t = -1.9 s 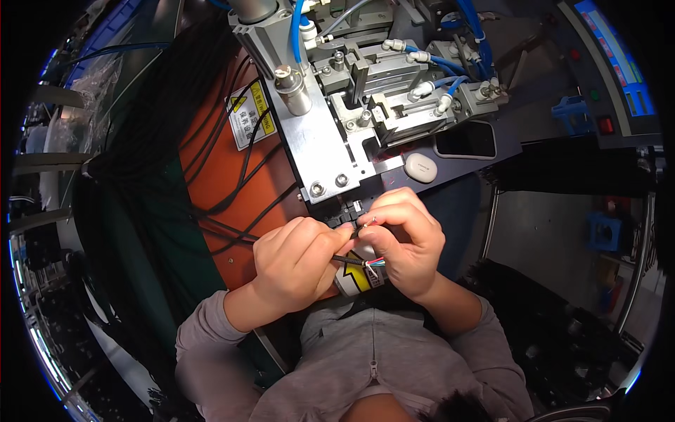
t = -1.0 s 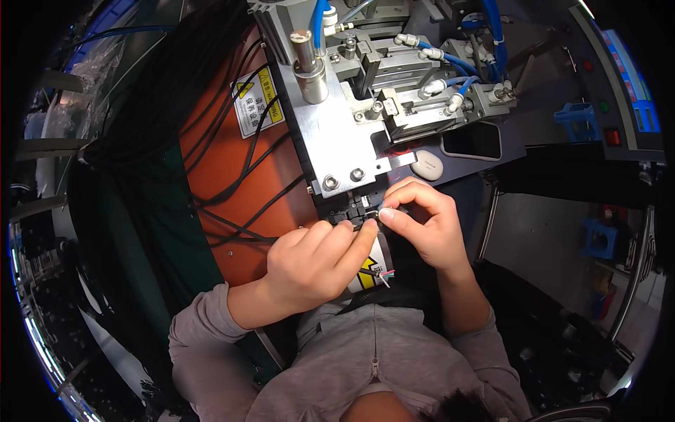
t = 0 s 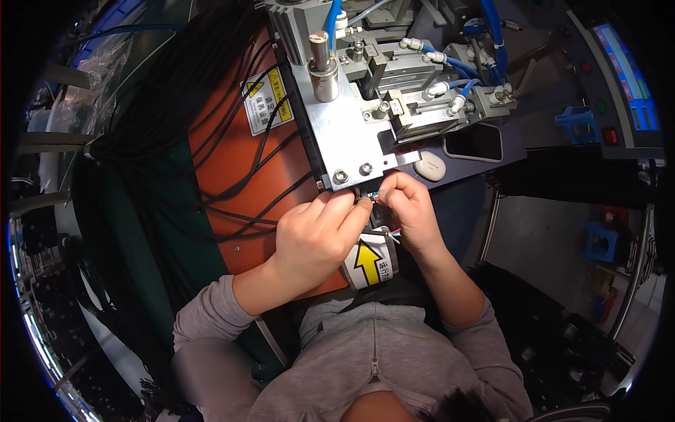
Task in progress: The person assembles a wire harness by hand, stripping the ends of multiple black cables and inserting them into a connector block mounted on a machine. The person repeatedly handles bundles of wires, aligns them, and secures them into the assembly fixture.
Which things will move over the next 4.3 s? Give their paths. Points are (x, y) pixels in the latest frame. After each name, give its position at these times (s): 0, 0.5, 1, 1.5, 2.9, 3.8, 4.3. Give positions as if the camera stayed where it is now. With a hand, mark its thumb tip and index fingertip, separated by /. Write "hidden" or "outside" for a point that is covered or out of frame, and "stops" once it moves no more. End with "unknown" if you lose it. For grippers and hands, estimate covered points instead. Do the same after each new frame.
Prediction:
black cable with stripped end: (256, 220) (262, 213) (268, 194) stops
black cable with stripped end: (253, 234) (250, 225) (264, 210) (264, 212) (261, 225) hidden hidden
bunch of black cables: hidden hidden hidden hidden hidden (183, 265) (167, 260)
left hand: (351, 219)/(364, 199) (325, 220)/(330, 207) (358, 236)/(362, 217) (364, 234)/(365, 220) (351, 226)/(367, 204) (180, 258)/(159, 234) (173, 250)/(163, 226)
right hand: (378, 195)/(378, 199) (380, 212)/(382, 196) (373, 238)/(383, 223) (374, 222)/(379, 204) (381, 198)/(384, 201) (450, 173)/(445, 179) (368, 250)/(366, 249)

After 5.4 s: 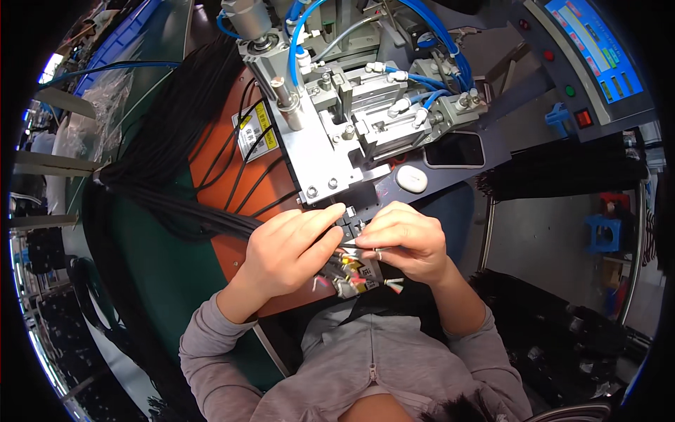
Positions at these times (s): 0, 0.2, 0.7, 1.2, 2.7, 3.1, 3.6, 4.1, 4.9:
bunch of black cables: (224, 222) (225, 228) (231, 227) (238, 233) (236, 240) (234, 232) (235, 229) (236, 234) (241, 240)
left hand: (332, 244)/(337, 226) (343, 262)/(341, 236) (344, 246)/(338, 229) (335, 248)/(343, 230) (320, 243)/(325, 224) (340, 255)/(350, 229) (348, 250)/(345, 229) (340, 242)/(336, 234) (332, 235)/(351, 216)
right hand: (364, 256)/(359, 242) (358, 247)/(368, 238) (345, 234)/(343, 224) (362, 228)/(372, 221) (359, 215)/(362, 205) (356, 271)/(358, 255) (354, 230)/(367, 211) (356, 223)/(366, 220) (363, 213)/(369, 214)

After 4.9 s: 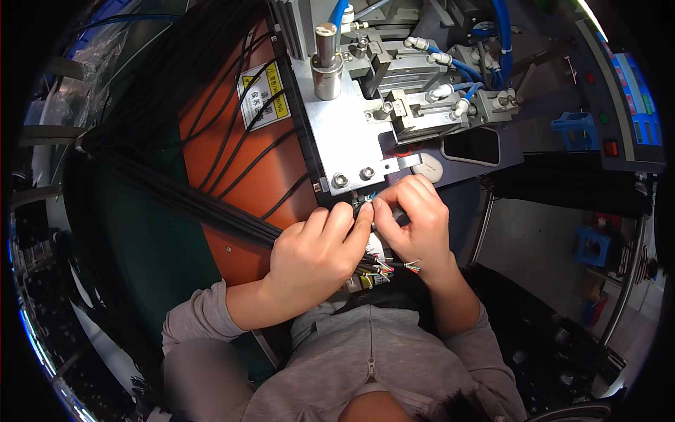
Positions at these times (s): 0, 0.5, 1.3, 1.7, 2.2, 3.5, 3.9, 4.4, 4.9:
bunch of black cables: (236, 222) (236, 216) (233, 207) stops
left hand: (343, 224)/(367, 205) (341, 231)/(357, 206) (337, 228)/(345, 208) (354, 245)/(360, 218) (360, 233)/(357, 216) (347, 231)/(360, 206) (346, 223)/(361, 199) (331, 226)/(336, 205) (361, 245)/(363, 222)
right hand: (379, 201)/(385, 204) (373, 197)/(377, 203) (362, 245)/(358, 227) (368, 238)/(380, 224) (362, 222)/(378, 213) (377, 199)/(381, 199) (374, 192)/(378, 193) (365, 258)/(356, 241) (371, 240)/(380, 222)

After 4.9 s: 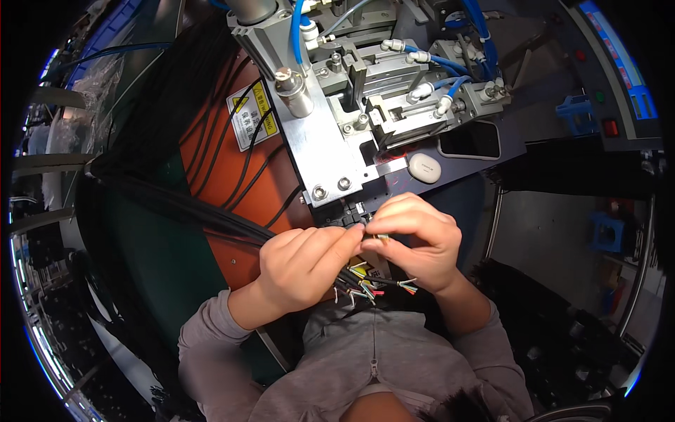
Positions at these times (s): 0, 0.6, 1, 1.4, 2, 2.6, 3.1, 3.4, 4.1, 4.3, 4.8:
left hand: (355, 251)/(355, 228) (353, 241)/(346, 232) (344, 247)/(359, 225) (337, 232)/(360, 211) (338, 234)/(356, 207) (336, 234)/(359, 208) (337, 231)/(347, 209) (329, 234)/(330, 216) (351, 245)/(354, 220) (353, 242)/(349, 220) (346, 236)/(346, 225)
right hand: (364, 245)/(370, 227) (361, 221)/(373, 219) (381, 223)/(385, 220) (373, 208)/(379, 210) (371, 205)/(373, 206) (372, 204)/(375, 201) (371, 201)/(375, 198) (366, 235)/(361, 222) (359, 242)/(373, 224) (359, 230)/(366, 205) (361, 220)/(369, 214)

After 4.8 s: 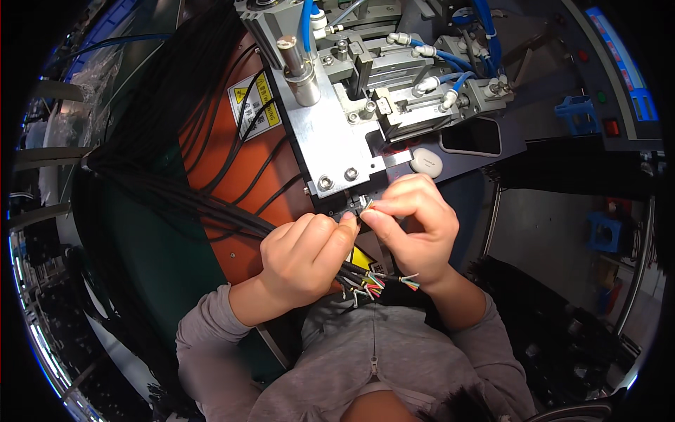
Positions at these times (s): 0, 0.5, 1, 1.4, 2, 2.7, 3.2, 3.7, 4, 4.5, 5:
left hand: (349, 230)/(349, 218) (347, 240)/(365, 212) (339, 232)/(361, 206) (341, 227)/(356, 204) (341, 228)/(344, 207) (357, 234)/(351, 220) (347, 232)/(351, 216) (347, 229)/(359, 206) (341, 230)/(361, 203) (339, 225)/(351, 202) (336, 233)/(343, 214)
right hand: (364, 213)/(373, 207) (382, 209)/(386, 202) (375, 204)/(380, 204) (370, 198)/(372, 201) (372, 245)/(373, 229) (361, 224)/(364, 215) (370, 217)/(382, 212) (374, 198)/(380, 200) (373, 198)/(380, 201) (367, 194)/(374, 192) (378, 268)/(365, 254)

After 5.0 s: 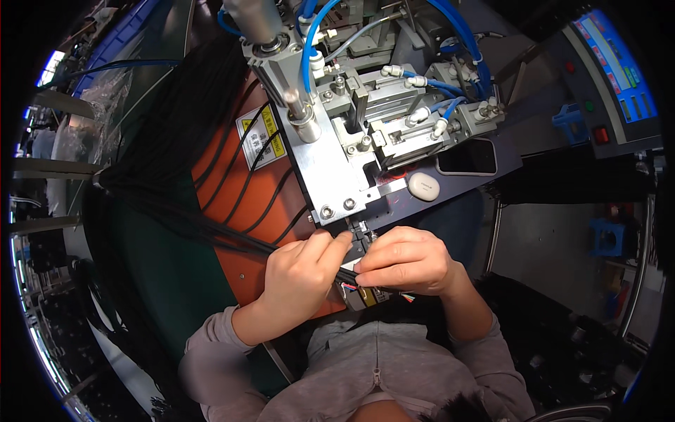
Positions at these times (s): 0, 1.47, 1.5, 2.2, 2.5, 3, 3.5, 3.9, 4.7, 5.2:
bunch of black cables: (234, 238) (245, 244) (245, 245) (247, 249) (246, 244) (241, 240) (239, 237) (241, 242) (244, 248) (249, 253)
left hand: (339, 255)/(345, 237) (346, 263)/(357, 241) (346, 264)/(358, 241) (345, 256)/(355, 230) (342, 254)/(352, 230) (339, 248)/(350, 226) (335, 247)/(334, 232) (361, 261)/(360, 241) (348, 258)/(351, 243) (344, 257)/(360, 231)
right hand: (377, 287)/(366, 275) (384, 245)/(387, 242) (386, 246)/(388, 244) (374, 223)/(379, 225) (369, 220)/(370, 225) (368, 222)/(371, 223) (365, 266)/(361, 254) (368, 264)/(377, 241) (370, 242)/(381, 232) (375, 223)/(377, 222)

